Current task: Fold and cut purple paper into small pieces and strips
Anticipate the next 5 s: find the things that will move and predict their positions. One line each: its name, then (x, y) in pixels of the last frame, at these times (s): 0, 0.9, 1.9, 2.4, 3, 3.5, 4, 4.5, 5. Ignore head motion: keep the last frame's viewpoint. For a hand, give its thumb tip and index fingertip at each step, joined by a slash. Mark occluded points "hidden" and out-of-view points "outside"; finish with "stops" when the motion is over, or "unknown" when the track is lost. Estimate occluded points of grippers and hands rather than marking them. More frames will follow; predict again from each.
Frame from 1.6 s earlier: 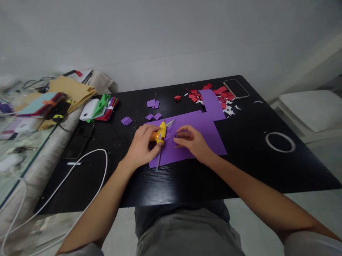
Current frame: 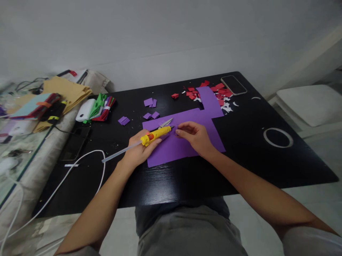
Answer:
yellow hot glue gun: (155, 135) (157, 139) (133, 127) (135, 128) (132, 131) stops
small folded purple paper piece: (176, 132) (179, 128) (178, 129) (173, 133) (169, 142) stops
left hand: (160, 139)/(154, 142) (162, 142)/(158, 143) (132, 135)/(130, 127) (130, 136)/(131, 127) (167, 141)/(165, 144) (164, 143)/(161, 147) (164, 141)/(160, 145) (166, 141)/(162, 145) (167, 144)/(162, 149)
right hand: (175, 132)/(178, 128) (178, 128)/(181, 125) (176, 129)/(179, 126) (174, 134)/(177, 131) (166, 149)/(174, 142) (168, 145)/(176, 137) (172, 136)/(176, 131) (166, 143)/(172, 146) (165, 146)/(175, 147)

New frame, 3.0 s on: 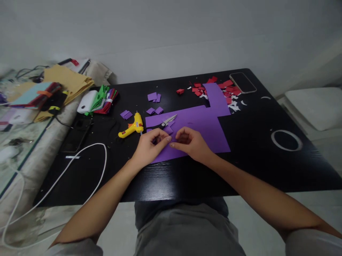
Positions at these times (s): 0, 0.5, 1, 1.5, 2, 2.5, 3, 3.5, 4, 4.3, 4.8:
left hand: (171, 138)/(168, 140) (168, 139)/(164, 143) (168, 137)/(163, 142) (169, 138)/(165, 141) (171, 140)/(164, 145) stops
right hand: (170, 146)/(178, 139) (172, 142)/(179, 134) (177, 133)/(180, 128) (170, 140)/(175, 143) (169, 143)/(179, 145) (171, 142)/(180, 146) (170, 143)/(182, 147) stops

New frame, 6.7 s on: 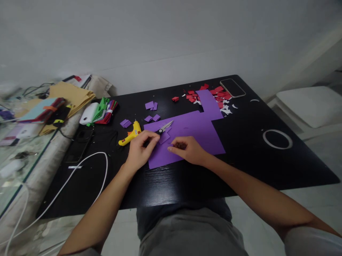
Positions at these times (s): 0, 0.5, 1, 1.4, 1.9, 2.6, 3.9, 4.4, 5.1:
left hand: (158, 138)/(159, 139) (167, 147)/(161, 153) (166, 145)/(160, 151) (166, 146)/(161, 152) (165, 145)/(161, 150) (165, 144)/(160, 150) (165, 145)/(164, 147) (166, 146)/(166, 143) (170, 150)/(170, 138)
right hand: (168, 149)/(173, 152) (168, 148)/(173, 151) (168, 147)/(174, 149) (166, 148)/(177, 150) (165, 148)/(178, 150) (166, 148)/(177, 150) (166, 149)/(177, 150) (170, 145)/(169, 140) (171, 142)/(171, 137)

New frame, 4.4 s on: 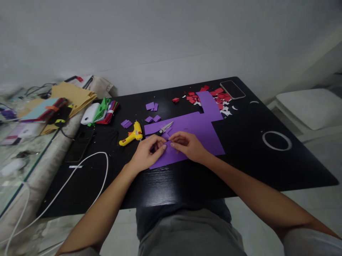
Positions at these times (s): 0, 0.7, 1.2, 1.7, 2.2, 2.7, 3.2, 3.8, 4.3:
left hand: (166, 147)/(166, 144) (170, 151)/(170, 138) (169, 150)/(171, 139) (170, 150)/(170, 136) (169, 149)/(170, 139) (169, 147)/(168, 140) (167, 147)/(165, 141) (165, 146)/(165, 140) (164, 145)/(163, 141)

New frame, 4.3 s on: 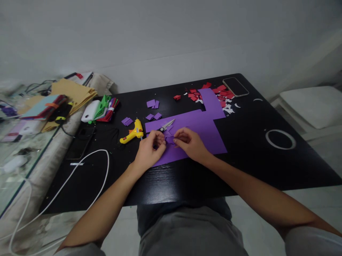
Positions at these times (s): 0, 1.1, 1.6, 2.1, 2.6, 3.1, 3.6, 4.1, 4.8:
left hand: (165, 143)/(164, 139) (169, 144)/(166, 138) (166, 141)/(165, 135) (169, 142)/(167, 135) (170, 144)/(169, 136) (169, 143)/(167, 144) stops
right hand: (173, 141)/(175, 138) (173, 143)/(168, 139) (173, 140)/(174, 134) (172, 142)/(168, 133) (171, 144)/(172, 137) (171, 145)/(171, 140) (172, 143)/(174, 134) (171, 142)/(173, 138) (170, 141)/(174, 140)

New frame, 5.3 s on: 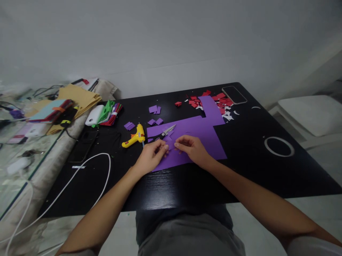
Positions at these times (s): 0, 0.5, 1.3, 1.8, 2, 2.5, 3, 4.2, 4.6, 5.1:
small folded purple paper piece: (172, 146) (171, 146) (171, 146) (126, 126) (125, 128) (130, 127) stops
small purple paper rectangle: (168, 139) (168, 139) (168, 139) (168, 139) (168, 139) (168, 139) (168, 139) (169, 146) (186, 111) (188, 106)
left hand: (169, 146)/(167, 151) (168, 146)/(167, 151) (168, 148)/(166, 152) (125, 124)/(126, 126) (123, 127)/(123, 129) (130, 126)/(129, 130) (165, 148)/(164, 145) (164, 144)/(164, 145) (162, 143)/(163, 141) (162, 145)/(164, 144)
right hand: (172, 145)/(175, 145) (172, 145)/(175, 144) (171, 147)/(176, 145) (172, 147)/(173, 145) (172, 148)/(171, 143) (175, 141)/(171, 137) (178, 139)/(174, 137) (170, 151)/(167, 151) (185, 128)/(185, 115) (204, 122)/(206, 117)

